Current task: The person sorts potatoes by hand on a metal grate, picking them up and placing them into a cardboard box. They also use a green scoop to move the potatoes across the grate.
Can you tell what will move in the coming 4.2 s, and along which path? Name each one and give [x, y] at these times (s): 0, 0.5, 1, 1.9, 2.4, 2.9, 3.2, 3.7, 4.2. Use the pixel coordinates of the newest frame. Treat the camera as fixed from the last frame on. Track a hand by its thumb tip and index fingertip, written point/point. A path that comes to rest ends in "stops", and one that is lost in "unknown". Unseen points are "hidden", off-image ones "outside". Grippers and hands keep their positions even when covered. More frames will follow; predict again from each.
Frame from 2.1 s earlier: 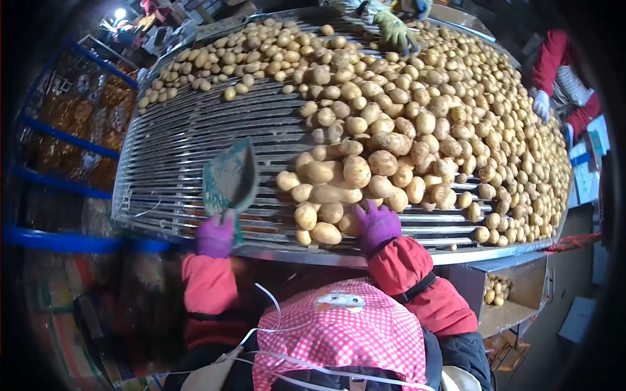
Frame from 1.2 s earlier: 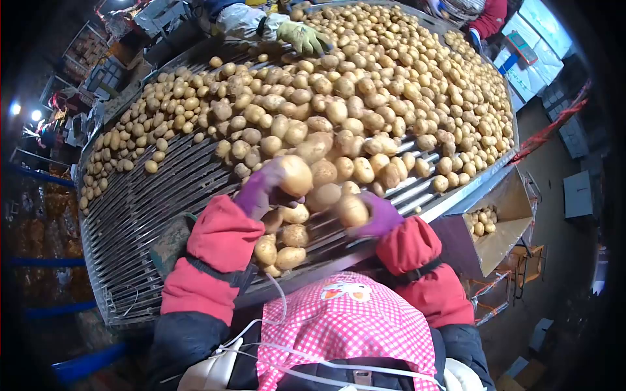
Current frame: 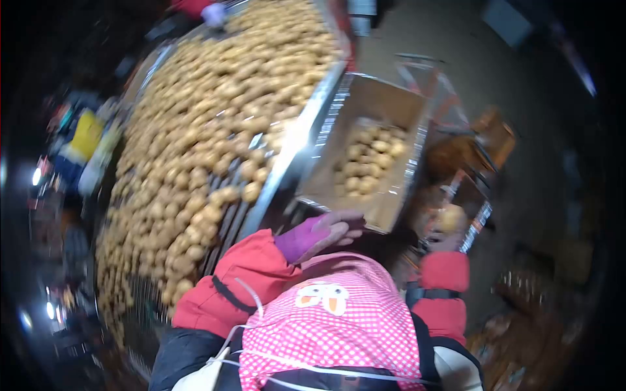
yellow potato: hidden hidden [184, 257] [220, 242] [234, 227] [409, 225] hidden hidden hidden
yellow potato: hidden hidden hidden [214, 227] [216, 208] hidden hidden hidden hidden
left hand: [341, 227]/[355, 213] [172, 310]/[162, 306] [204, 310]/[174, 304] [149, 250]/[146, 239] [152, 234]/[154, 220] [174, 199]/[167, 187] [162, 211]/[151, 201] [192, 297]/[185, 283] [221, 278]/[218, 256]
right hand: [460, 214]/[439, 206] [223, 219]/[219, 211] [177, 258]/[182, 245] [218, 234]/[213, 215] [218, 214]/[220, 198] [425, 206]/[407, 202] [456, 194]/[446, 193] [210, 222]/[203, 202] [230, 178]/[224, 180]

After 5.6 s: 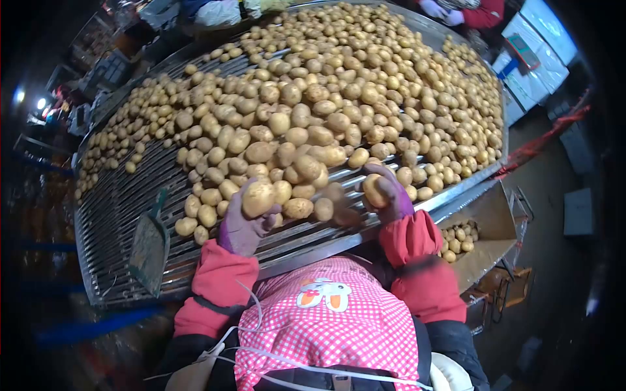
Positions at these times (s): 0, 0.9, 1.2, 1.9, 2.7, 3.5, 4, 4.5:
yellow potato: [376, 191] [474, 303] hidden hidden hidden hidden hidden hidden
large brownish potato: hidden hidden hidden hidden [278, 163] [294, 194] [404, 214] [483, 324]
pair of yellow potatoes: hidden hidden hidden hidden [352, 171] [340, 170] [443, 252] [473, 339]
left hand: [238, 190]/[257, 180] [432, 244]/[435, 235] [289, 178]/[287, 160] [291, 216]/[279, 178] [291, 224]/[289, 191] [296, 206]/[296, 175] [407, 237]/[415, 198] [464, 308]/[477, 286]
right hand: [374, 185]/[366, 172] [487, 303]/[480, 291] [495, 269]/[493, 258] [390, 152]/[392, 145] [357, 186]/[355, 156] [344, 174]/[346, 164] [465, 249]/[446, 219] [480, 340]/[485, 329]

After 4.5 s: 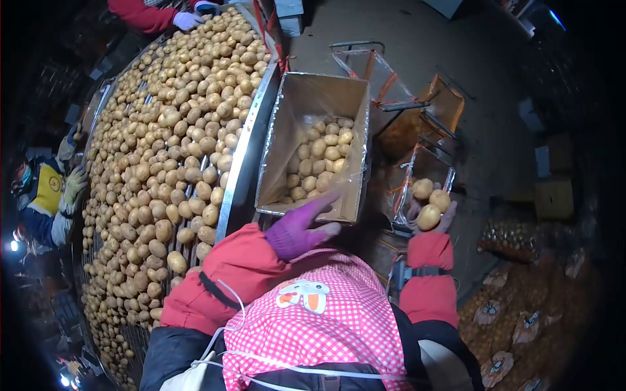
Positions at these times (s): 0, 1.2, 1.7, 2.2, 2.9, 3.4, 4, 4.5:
brownish potato: hidden [161, 286] [185, 239] [321, 184] hidden hidden hidden hidden
yellow potato: hidden [168, 259] [338, 215] [413, 199] hidden hidden hidden hidden
brownish potato: hidden hidden hidden hidden [192, 281] [175, 270] [195, 237] hidden
yellow potato: hidden hidden hidden hidden [192, 259] [177, 241] hidden hidden
left hand: [335, 233]/[334, 194] [165, 288]/[154, 272] [168, 230]/[192, 219] [331, 205]/[329, 186] [172, 303]/[165, 293] [174, 275]/[178, 260] [186, 247]/[198, 222] [189, 246]/[178, 229]
right hand: [440, 204]/[437, 185] [172, 266]/[161, 257] [342, 191]/[326, 194] [425, 189]/[428, 177] [208, 234]/[202, 226] [178, 236]/[178, 227] [262, 180]/[261, 175] [391, 154]/[389, 140]

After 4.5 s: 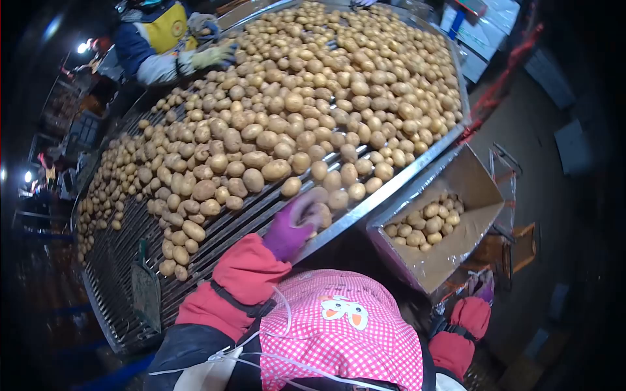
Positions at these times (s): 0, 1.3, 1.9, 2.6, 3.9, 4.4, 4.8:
yellow potato: hidden hidden [423, 213] [472, 265] hidden hidden hidden
oblong potato: hidden hidden hidden hidden hidden [325, 91] [344, 106]
left hand: [319, 220]/[317, 195] [245, 191]/[240, 172] [249, 193]/[244, 171] [250, 193]/[246, 171] [245, 190]/[240, 172] stops
right hand: [479, 263]/[485, 252] [264, 132]/[259, 118] [446, 195]/[424, 187] [490, 252]/[481, 253] [335, 94]/[336, 79] [300, 122]/[305, 110] [345, 89]/[336, 91]

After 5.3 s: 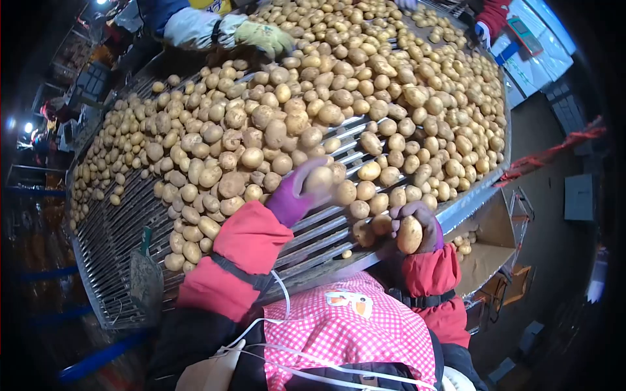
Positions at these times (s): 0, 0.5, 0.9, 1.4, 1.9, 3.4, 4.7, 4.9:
oblong potato: [409, 235] [449, 301] [461, 332] hidden hidden hidden hidden hidden
oval potato: [318, 181] [419, 244] [481, 316] hidden hidden hidden hidden hidden
large round potato: hidden hidden hidden hidden hidden [304, 175] [468, 272] hidden
small round potato: hidden hidden hidden hidden hidden hidden [473, 289] [465, 276]
left hand: [326, 194]/[327, 165] [424, 248]/[430, 233] [470, 306]/[481, 282] [300, 230]/[297, 210] [186, 222]/[175, 209] [304, 199]/[293, 165] [468, 246]/[466, 241] [414, 253]/[422, 234]
right hand: [419, 207]/[408, 209] [463, 281]/[455, 275] [478, 319]/[477, 308] [487, 266]/[486, 257] [363, 187]/[358, 171] [354, 177]/[346, 160] [483, 279]/[479, 275] [479, 266]/[472, 262]

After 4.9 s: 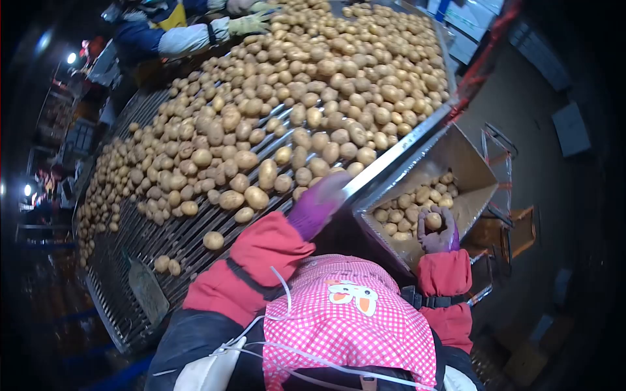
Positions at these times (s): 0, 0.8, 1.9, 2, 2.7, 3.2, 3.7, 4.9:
oblong potato: hidden [269, 130] [382, 245] [372, 250] [444, 282] hidden hidden hidden
oval potato: hidden [237, 194] [300, 197] [317, 198] [456, 251] hidden hidden hidden
yellow potato: hidden hidden hidden hidden hidden hidden [245, 159] [452, 240]
left hand: [342, 198]/[346, 178] [236, 214]/[222, 191] [313, 202]/[317, 189] [327, 203]/[326, 191] [344, 205]/[351, 192] [208, 201]/[199, 187] [239, 207]/[232, 180] [395, 198]/[393, 186]
right hand: [446, 205]/[437, 204] [259, 145]/[261, 137] [387, 215]/[373, 193] [371, 226]/[367, 198] [473, 252]/[450, 242] [447, 198]/[445, 187] [253, 177]/[238, 153] [464, 238]/[457, 227]

